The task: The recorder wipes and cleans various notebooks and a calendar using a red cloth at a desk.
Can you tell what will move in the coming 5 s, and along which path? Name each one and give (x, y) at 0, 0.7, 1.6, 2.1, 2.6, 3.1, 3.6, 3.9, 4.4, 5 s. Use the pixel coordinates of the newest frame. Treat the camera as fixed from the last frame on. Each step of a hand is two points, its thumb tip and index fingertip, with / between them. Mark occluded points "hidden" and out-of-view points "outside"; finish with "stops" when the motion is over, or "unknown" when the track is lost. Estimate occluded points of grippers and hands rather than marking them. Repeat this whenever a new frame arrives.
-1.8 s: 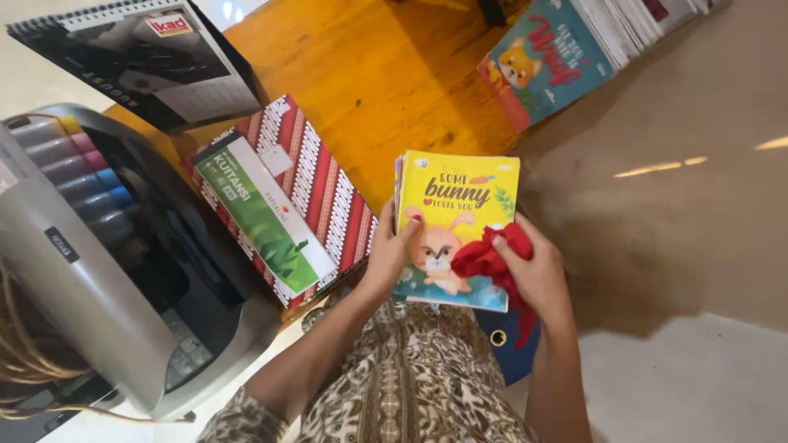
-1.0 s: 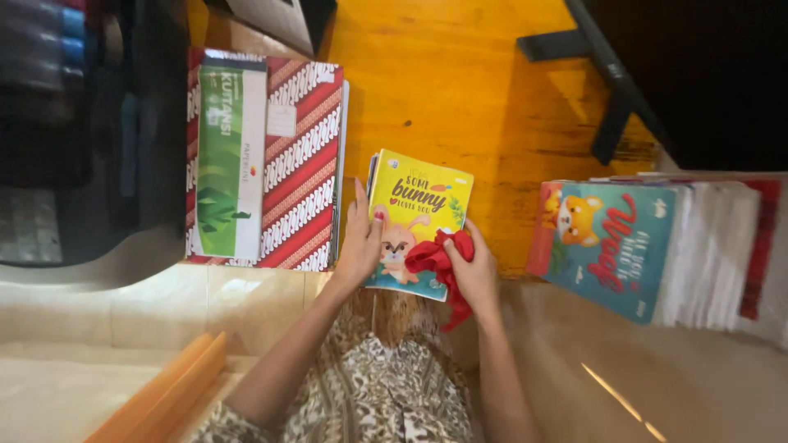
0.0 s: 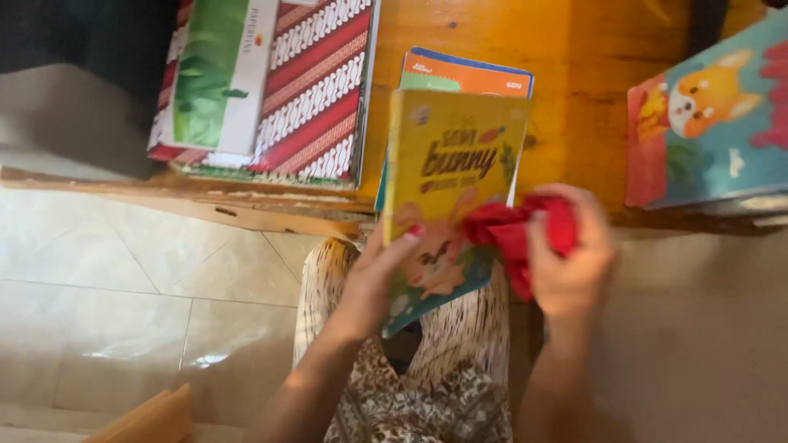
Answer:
red cloth: (523, 231) (439, 302) (383, 333) (389, 335) (380, 368) (349, 343) (346, 351) (462, 316) (483, 311) (454, 361)
yellow bunny notebook: (446, 203) (414, 360) (362, 326) (358, 326) (330, 320) (362, 361) (382, 359) (384, 383) (402, 354) (318, 364)
left hand: (418, 238)/(426, 206) (356, 334)/(408, 320) (293, 333)/(352, 336) (316, 330)/(357, 309) (351, 337)/(325, 277) (292, 353)/(374, 315) (314, 343)/(371, 307) (372, 389)/(410, 334) (344, 385)/(404, 344) (221, 357)/(280, 301)
right hand: (539, 215)/(551, 194) (443, 332)/(447, 282) (392, 341)/(378, 309) (397, 341)/(401, 303) (385, 384)/(399, 343) (365, 355)/(365, 325) (353, 365)/(354, 324) (415, 351)/(434, 320) (422, 367)/(444, 337) (461, 337)/(452, 335)

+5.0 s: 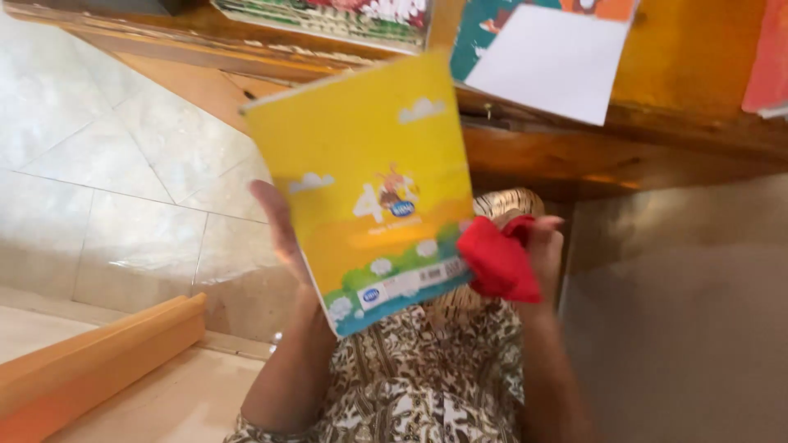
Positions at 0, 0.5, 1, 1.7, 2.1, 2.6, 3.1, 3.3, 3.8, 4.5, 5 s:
red cloth: (499, 256) (456, 274) (448, 205) (574, 270) outside (732, 139) (751, 134) (752, 143) (524, 157) (524, 316) (418, 158)
yellow bunny notebook: (372, 194) (414, 155) (421, 194) (539, 110) outside outside outside outside outside stops
orange and green bear notebook: (544, 52) (544, 52) (544, 52) (544, 52) (544, 52) (544, 52) (544, 52) (544, 52) (544, 52) (482, 116) (485, 142)
left hand: (250, 190)/(321, 139) (361, 196)/(404, 155) (378, 215)/(440, 209) (524, 154)/(603, 176) outside outside outside outside (461, 165)/(459, 112) (380, 118)/(466, 126) (397, 183)/(445, 174)
right hand: (512, 229)/(499, 229) (461, 277)/(457, 227) (443, 219)/(436, 161) (537, 251)/(597, 231) outside outside outside outside (532, 125)/(548, 58) (504, 266)/(501, 231) (438, 196)/(445, 133)

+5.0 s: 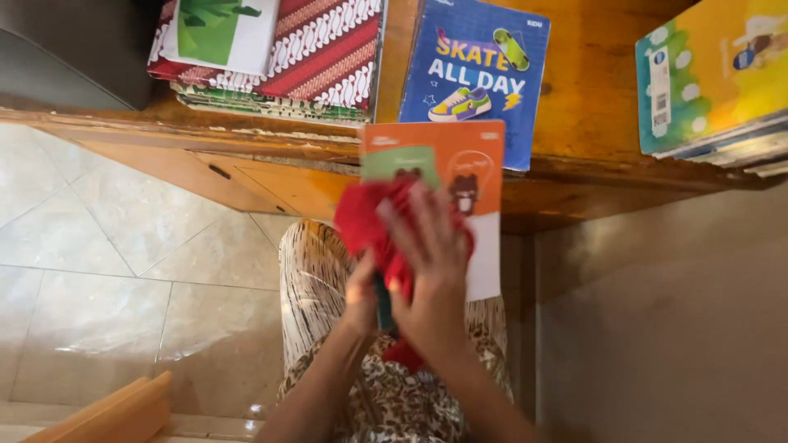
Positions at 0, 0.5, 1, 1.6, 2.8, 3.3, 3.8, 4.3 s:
red cloth: (382, 228) (409, 243) (559, 260) (467, 211) (554, 321) (669, 358) (667, 155) (655, 165)
orange and green bear notebook: (437, 212) (442, 204) (459, 214) (418, 237) (483, 221) (741, 227) outside outside
left hand: (365, 247)/(410, 232) (365, 258)/(408, 254) (399, 230)/(404, 205) (400, 276)/(425, 269) (487, 240)/(508, 226) (755, 225)/(733, 141) outside (762, 71)/(741, 3)
right hand: (403, 258)/(402, 206) (436, 274)/(429, 212) (523, 262)/(529, 231) (436, 234)/(504, 185) (592, 330)/(575, 301) (652, 331)/(721, 286) (704, 134)/(758, 118) (689, 145)/(720, 129)

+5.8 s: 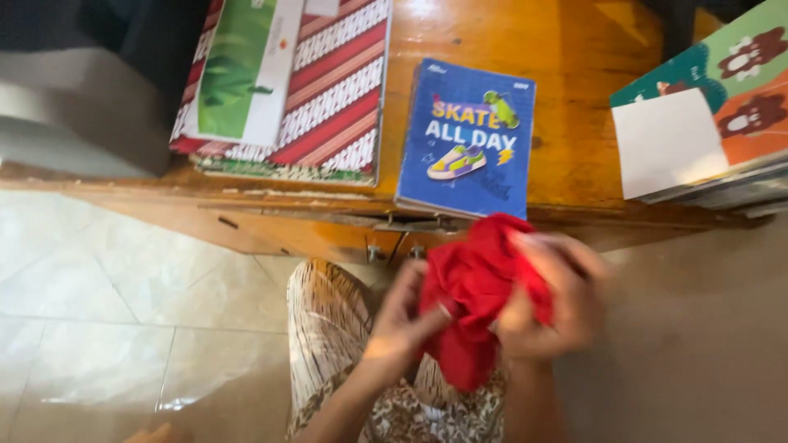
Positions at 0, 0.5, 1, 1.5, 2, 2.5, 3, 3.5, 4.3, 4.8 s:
red cloth: (478, 293) (503, 270) (459, 186) (456, 151) (452, 127) (472, 112) (496, 144) (459, 192) (527, 314) (594, 248)
blue Skate All Day notebook: (468, 139) (468, 139) (468, 139) (458, 126) (456, 129) (460, 130) (458, 127) (459, 132) (464, 193) (481, 237)
left hand: (459, 315)/(457, 285) (405, 237)/(413, 216) (415, 206)/(410, 172) (429, 205)/(421, 188) (425, 205)/(418, 189) (428, 205)/(421, 190) (424, 206)/(419, 187) (399, 225)/(396, 155) (405, 233)/(418, 193) (420, 252)/(460, 247)
right hand: (517, 277)/(536, 243) (512, 272)/(508, 232) (461, 201)/(430, 159) (466, 163)/(428, 127) (459, 151)/(428, 112) (460, 140)/(445, 95) (481, 171)/(472, 126) (448, 217)/(436, 159) (564, 264)/(552, 245) (582, 247)/(620, 230)

